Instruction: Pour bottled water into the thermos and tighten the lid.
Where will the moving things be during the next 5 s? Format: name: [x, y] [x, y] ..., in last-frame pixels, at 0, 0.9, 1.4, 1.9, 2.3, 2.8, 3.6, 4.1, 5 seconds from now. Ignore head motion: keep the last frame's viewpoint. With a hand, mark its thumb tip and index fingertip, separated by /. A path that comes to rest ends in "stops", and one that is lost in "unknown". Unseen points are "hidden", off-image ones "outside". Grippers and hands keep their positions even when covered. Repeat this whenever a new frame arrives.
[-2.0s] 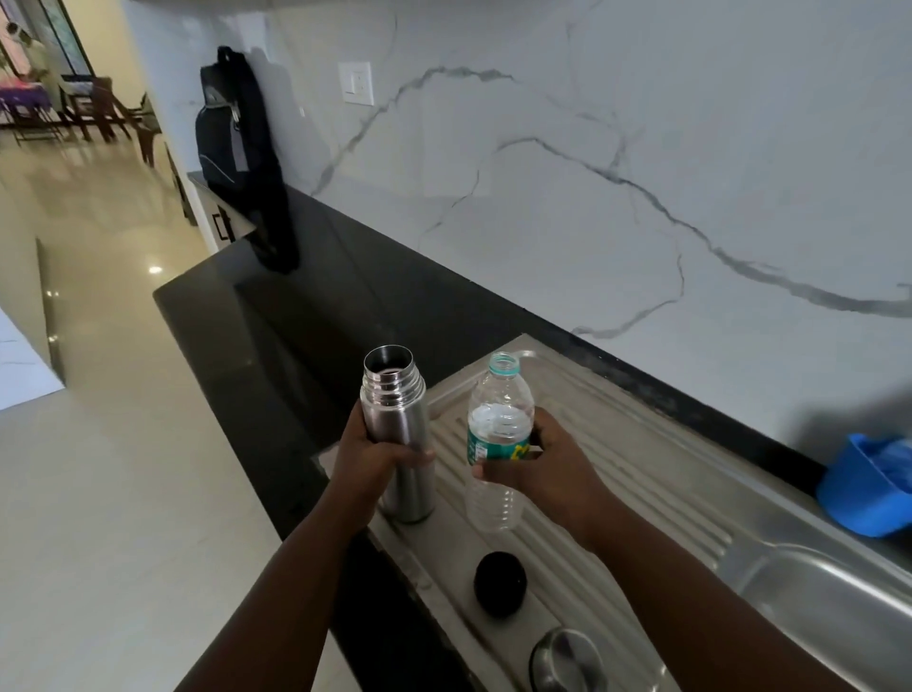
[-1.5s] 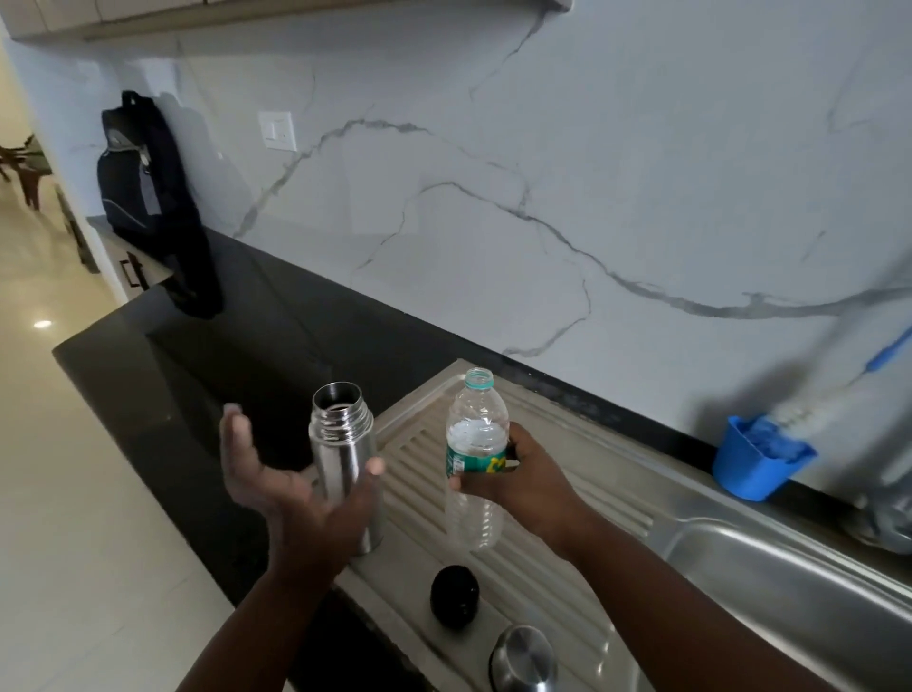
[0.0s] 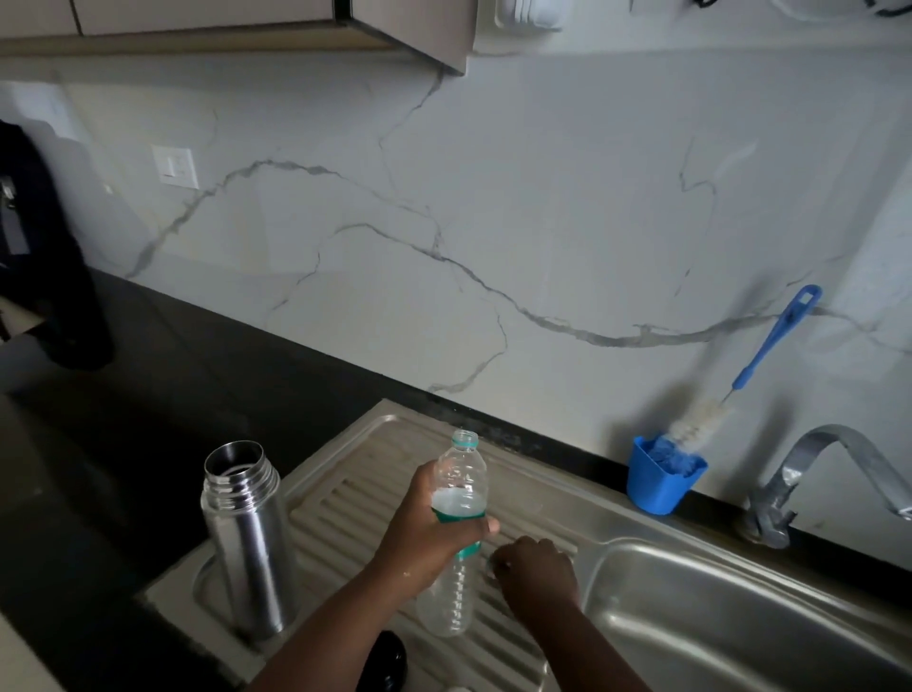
clear plastic water bottle with green label: [455, 534] [530, 525] [535, 519] [520, 563] [531, 500] [563, 447] [592, 423] stops
green bottle cap: hidden [582, 453] [599, 471] [595, 463] [604, 431] [610, 410] [613, 374] [602, 369] [602, 369]
left hand: [494, 527]/[459, 464] [575, 562]/[557, 459] [575, 567]/[565, 461] [556, 577]/[580, 488] [562, 536]/[562, 450] [593, 500]/[542, 408] [568, 496]/[535, 426] [563, 494]/[528, 423] [553, 497]/[514, 422]
right hand: [498, 560]/[489, 557] [580, 434]/[571, 442] [589, 450]/[645, 505] [566, 458]/[610, 477] [566, 426]/[611, 478] [599, 404]/[618, 428] [609, 373]/[611, 363] [602, 380]/[610, 356] [574, 417]/[599, 375]

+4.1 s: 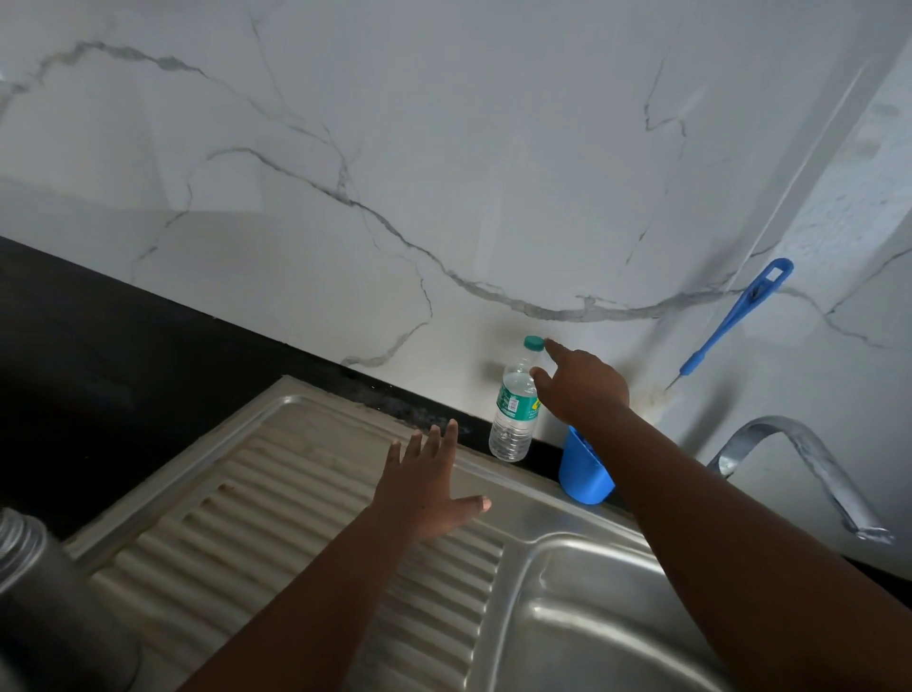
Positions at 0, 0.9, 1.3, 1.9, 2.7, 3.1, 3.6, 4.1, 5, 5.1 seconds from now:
stainless steel thermos: [54, 614] [54, 614] [54, 614] [54, 614] [53, 600] [95, 586] [115, 571] [122, 572] [117, 589] [117, 588]
black thermos stopper: outside outside outside outside outside [159, 597] outside outside outside outside
left hand: [488, 497]/[451, 412] [474, 507]/[433, 414] [413, 611]/[365, 488] outside outside [72, 634]/outside [71, 634]/[13, 561] [77, 631]/[19, 560] [80, 629]/[18, 559] [84, 629]/[13, 567]
right hand: [539, 361]/[548, 332] [504, 409]/[535, 357] [384, 532]/[418, 453] outside outside [128, 655]/[160, 575] outside outside outside outside

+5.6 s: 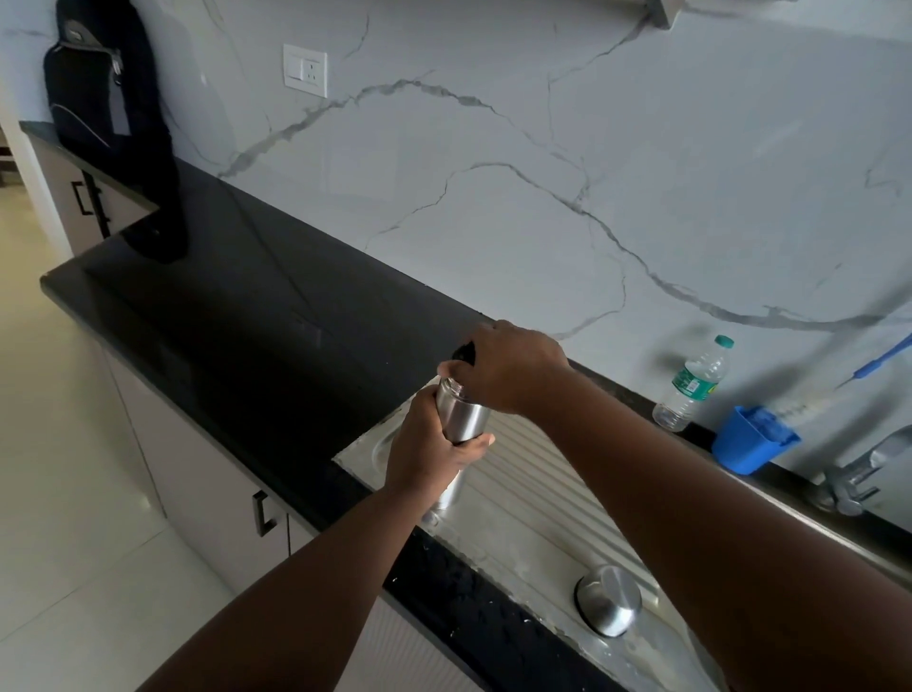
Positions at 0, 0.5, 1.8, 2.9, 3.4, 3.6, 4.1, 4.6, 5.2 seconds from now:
stainless steel thermos: [455, 439] [456, 436] [459, 441] [460, 442] [479, 428] [500, 411] [555, 406] [562, 408] [587, 409]
black thermos stopper: [466, 355] [464, 358] [476, 366] [476, 372] hidden hidden hidden hidden hidden
steel thermos cup lid: [608, 599] [608, 599] [608, 599] [499, 347] [506, 357] [535, 340] [605, 351] [635, 375] [653, 381]
left hand: [493, 439]/[451, 396] [492, 437]/[451, 395] [491, 442]/[445, 401] [492, 449]/[450, 405] [517, 432]/[487, 389] [540, 415]/[512, 378] [588, 431]/[571, 380] [595, 441]/[581, 378] [617, 440]/[604, 380]
right hand: [441, 358]/[474, 346] [435, 356]/[465, 340] [511, 463]/[525, 442] [498, 349]/[486, 310] [492, 345]/[508, 340] [499, 296]/[563, 328] [571, 321]/[607, 317] [608, 311]/[665, 388] [666, 357]/[673, 369]

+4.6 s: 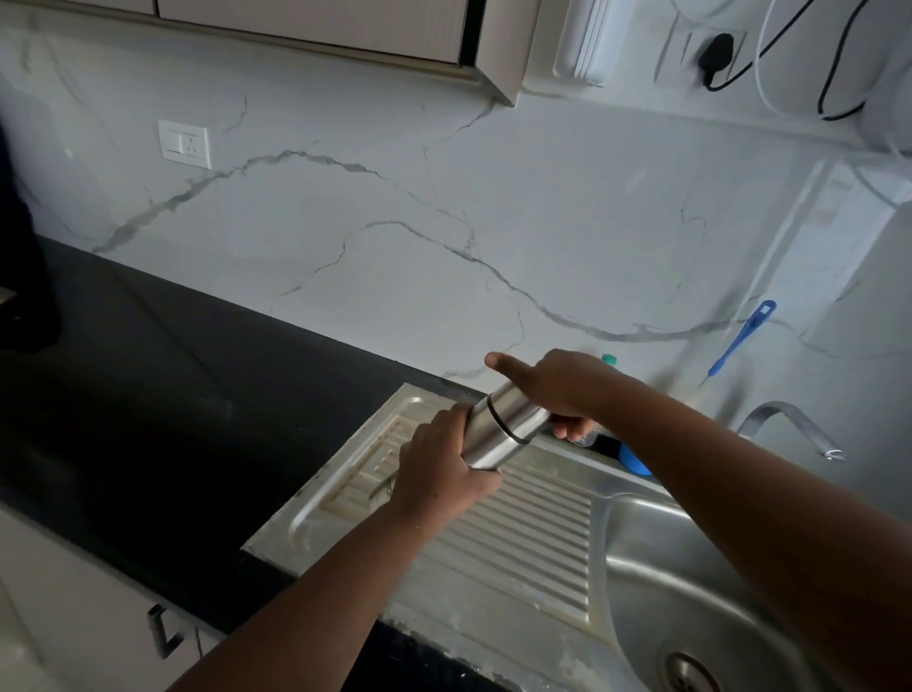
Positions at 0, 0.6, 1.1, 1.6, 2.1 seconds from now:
stainless steel thermos: [463, 449] [487, 447] [510, 436] [535, 459] [545, 449]
steel thermos cup lid: [522, 408] [547, 407] [554, 391] [571, 390] [570, 385]
left hand: [498, 476]/[479, 417] [519, 470]/[501, 415] [535, 458]/[516, 415] [564, 464]/[545, 422] [576, 455]/[553, 413]
right hand: [485, 355]/[546, 416] [543, 388]/[554, 396] [533, 366]/[550, 365] [543, 387]/[585, 386] [540, 385]/[576, 374]

